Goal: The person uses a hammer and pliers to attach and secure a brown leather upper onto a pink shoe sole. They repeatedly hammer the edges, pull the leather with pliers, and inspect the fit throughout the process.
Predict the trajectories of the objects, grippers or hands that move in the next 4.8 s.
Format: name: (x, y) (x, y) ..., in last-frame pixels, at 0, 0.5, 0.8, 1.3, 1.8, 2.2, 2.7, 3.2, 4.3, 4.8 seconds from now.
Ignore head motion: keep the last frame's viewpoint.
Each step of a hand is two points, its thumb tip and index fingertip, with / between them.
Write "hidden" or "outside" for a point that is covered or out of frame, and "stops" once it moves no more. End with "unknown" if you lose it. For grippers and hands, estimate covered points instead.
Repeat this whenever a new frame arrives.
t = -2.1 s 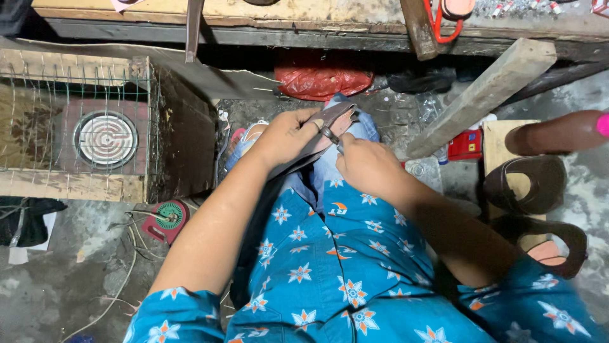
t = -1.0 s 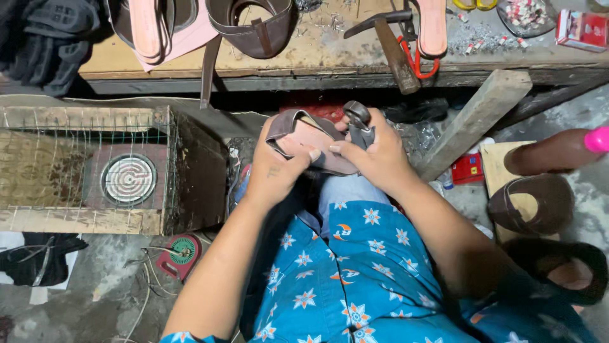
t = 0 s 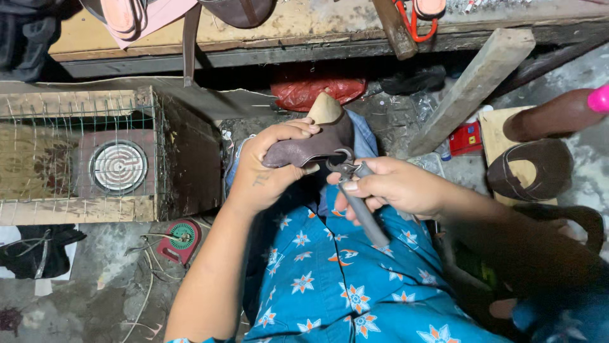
brown leather shoe with pink sole on a last: (312, 135) (292, 125) (276, 134) (280, 143) (275, 148) (277, 149) (278, 143) (282, 145) (259, 149) (261, 156)
metal pliers with grey handles: (357, 193) (307, 151) (271, 160) (288, 191) (297, 191) (298, 187) (276, 171) (277, 178) (328, 123) (315, 147)
left hand: (306, 170)/(306, 139) (281, 144)/(263, 127) (249, 162)/(235, 152) (257, 185)/(259, 157) (251, 183)/(250, 158) (260, 195)/(263, 169) (253, 175)/(251, 154) (255, 172)/(256, 153) (226, 167)/(218, 149) (245, 168)/(245, 166)
right hand: (350, 186)/(334, 183) (296, 152)/(305, 135) (268, 167)/(270, 150) (285, 201)/(288, 195) (292, 199)/(288, 193) (300, 199)/(295, 180) (272, 178)/(277, 165) (284, 191)/(293, 178) (311, 130)/(322, 120) (304, 163)/(301, 142)

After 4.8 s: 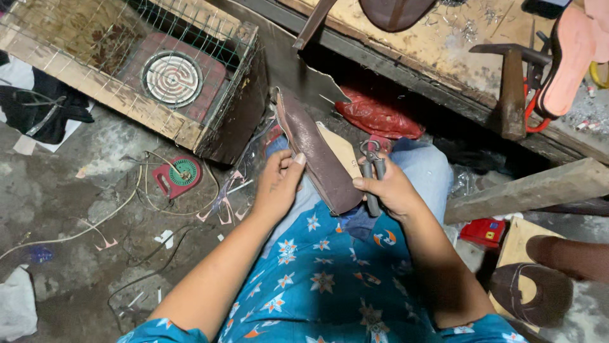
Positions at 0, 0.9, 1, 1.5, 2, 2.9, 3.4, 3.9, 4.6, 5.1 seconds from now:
brown leather shoe with pink sole on a last: (319, 154) (312, 130) (308, 132) (301, 128) (303, 166) (297, 147) (323, 185) (332, 184) (297, 155) (294, 178)
metal pliers with grey handles: (373, 174) (355, 192) (352, 189) (372, 174) (361, 185) (362, 145) (354, 220) (369, 221) (326, 200) (344, 221)
left hand: (301, 158)/(298, 155) (295, 117)/(317, 115) (290, 114)/(312, 112) (297, 128)/(302, 124) (271, 125)/(280, 108) (312, 150)/(304, 107) (328, 201)/(342, 165) (332, 198)/(347, 159) (290, 148)/(294, 114) (300, 174)/(300, 148)
right hand: (355, 183)/(361, 162) (343, 188)/(346, 180) (340, 192)/(345, 182) (346, 186)/(356, 163) (346, 192)/(344, 169) (334, 168)/(340, 123) (361, 232)/(332, 204) (351, 210)/(358, 206) (329, 200)/(311, 182) (335, 204)/(311, 199)

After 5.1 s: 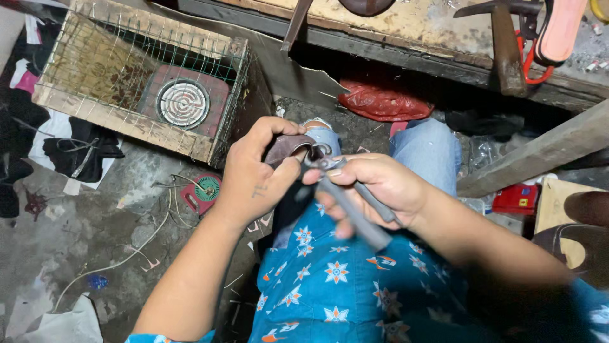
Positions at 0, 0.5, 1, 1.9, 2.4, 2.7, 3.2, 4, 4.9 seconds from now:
brown leather shoe with pink sole on a last: (290, 157) (295, 128) (375, 137) (386, 140) (384, 143) (381, 143) (358, 155) (373, 139) (376, 138)
metal pliers with grey handles: (344, 191) (333, 168) (437, 182) (441, 157) (442, 162) (439, 181) (434, 171) (428, 146) (422, 153)
left hand: (295, 153)/(291, 129) (306, 124)/(278, 93) (426, 132)/(427, 114) (418, 150)/(417, 120) (406, 155)/(428, 121) (407, 155)/(427, 121) (405, 164)/(429, 137) (417, 141)/(416, 121) (415, 147)/(423, 120)
right hand: (332, 176)/(311, 176) (320, 159)/(310, 158) (435, 181)/(422, 162) (427, 154)/(442, 147) (431, 166)/(434, 154) (432, 179)/(431, 177) (432, 184)/(443, 170) (422, 156)/(432, 143) (413, 152)/(423, 145)

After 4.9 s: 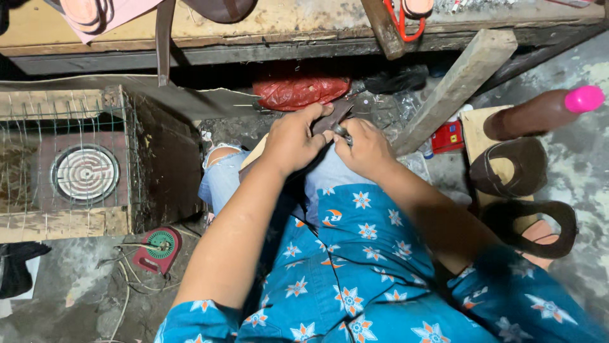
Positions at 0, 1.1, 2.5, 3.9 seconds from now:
left hand: (333, 136)/(330, 107) (333, 140)/(330, 112) (324, 130)/(322, 111) (320, 129)/(317, 115)
right hand: (336, 139)/(343, 128) (356, 154)/(361, 141) (350, 157)/(351, 145) (347, 148)/(346, 137)

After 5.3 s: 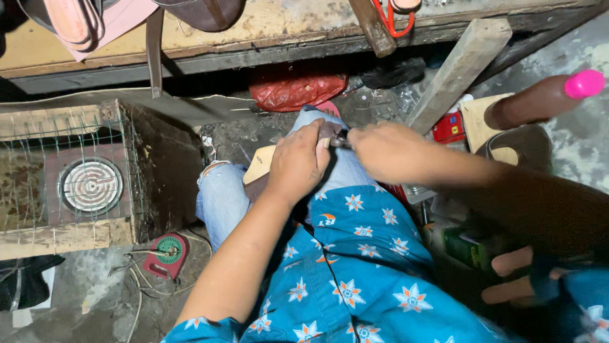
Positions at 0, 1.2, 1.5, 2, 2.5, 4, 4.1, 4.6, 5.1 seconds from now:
metal pliers with grey handles: (344, 141) (350, 148) (348, 146) (339, 141) (324, 139) (344, 144) (348, 146) (332, 134) (341, 153)
left hand: (325, 146)/(322, 121) (310, 140)/(313, 125) (314, 135)/(315, 125) (316, 141)/(317, 126) (310, 131)/(317, 121) (325, 140)/(322, 122) (329, 147)/(325, 123) (317, 130)/(316, 122) (323, 151)/(326, 130)
right hand: (360, 153)/(363, 145) (343, 155)/(348, 145) (356, 158)/(357, 145) (350, 153)/(353, 141) (342, 155)/(342, 148) (346, 158)/(348, 140) (352, 162)/(351, 145) (342, 153)/(342, 144) (351, 169)/(353, 158)

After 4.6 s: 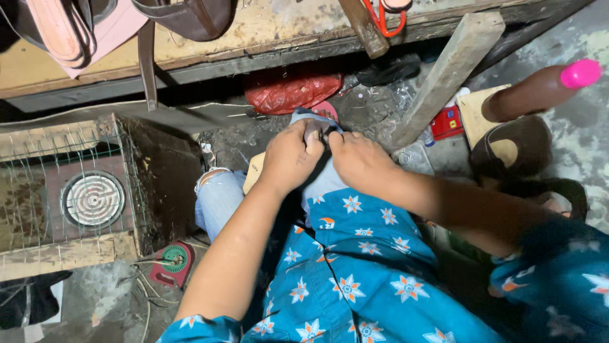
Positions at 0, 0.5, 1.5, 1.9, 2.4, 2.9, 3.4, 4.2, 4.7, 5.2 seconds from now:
brown leather shoe with pink sole on a last: (293, 156) (295, 164) (293, 152) (300, 157) (294, 147) (293, 157) (282, 174) (288, 170) (289, 175) (277, 178)
metal pliers with grey handles: (330, 138) (340, 156) (321, 149) (350, 159) (343, 181) (360, 209) stops
hammer with wooden handle: (363, 25) (363, 25) (363, 25) (363, 25) (363, 25) (363, 25) (336, 24) (319, 91) (277, 144) (305, 89)
left hand: (315, 135)/(314, 127) (322, 156)/(324, 135) (308, 137)/(312, 122) (311, 150)/(314, 130) (304, 134)/(305, 120) (306, 134)/(304, 117) (242, 117)/(274, 115) (233, 108)/(287, 118) (234, 112)/(288, 113) (264, 135)/(273, 118)
right hand: (341, 156)/(340, 147) (351, 171)/(352, 160) (320, 163)/(329, 153) (330, 177)/(344, 175) (317, 186)/(329, 190) (345, 81)/(358, 46) (357, 72)/(354, 45) (343, 113)/(351, 84) (320, 155)/(337, 135) (338, 108)/(352, 87)

